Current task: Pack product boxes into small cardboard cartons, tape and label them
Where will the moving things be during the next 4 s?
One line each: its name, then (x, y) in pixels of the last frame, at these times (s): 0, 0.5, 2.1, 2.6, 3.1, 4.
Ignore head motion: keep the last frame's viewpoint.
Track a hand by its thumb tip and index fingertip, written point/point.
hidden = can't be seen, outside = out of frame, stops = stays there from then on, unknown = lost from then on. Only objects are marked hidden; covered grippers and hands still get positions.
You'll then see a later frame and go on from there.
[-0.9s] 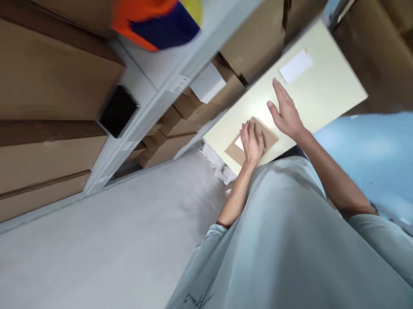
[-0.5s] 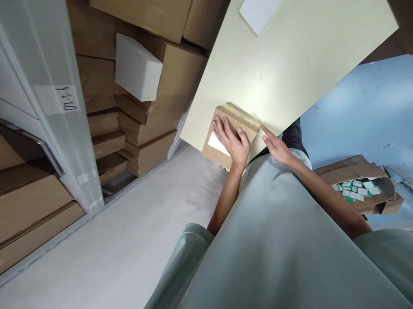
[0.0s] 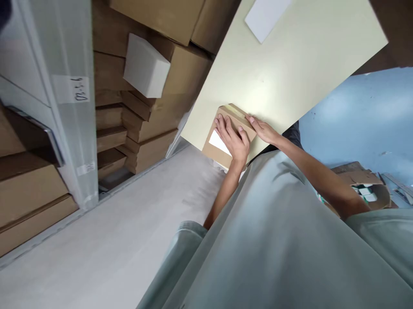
small brown cardboard carton with white label: (228, 136) (226, 141) (247, 97) stops
white shipping label: (267, 15) (267, 15) (267, 15) (267, 15) outside outside
left hand: (240, 125)/(227, 113) (220, 116)/(214, 110) (221, 103)/(225, 107) outside/(233, 9) (252, 16)/(253, 14) outside
right hand: (249, 115)/(243, 115) (259, 126)/(259, 126) (265, 69)/(265, 59) outside outside outside

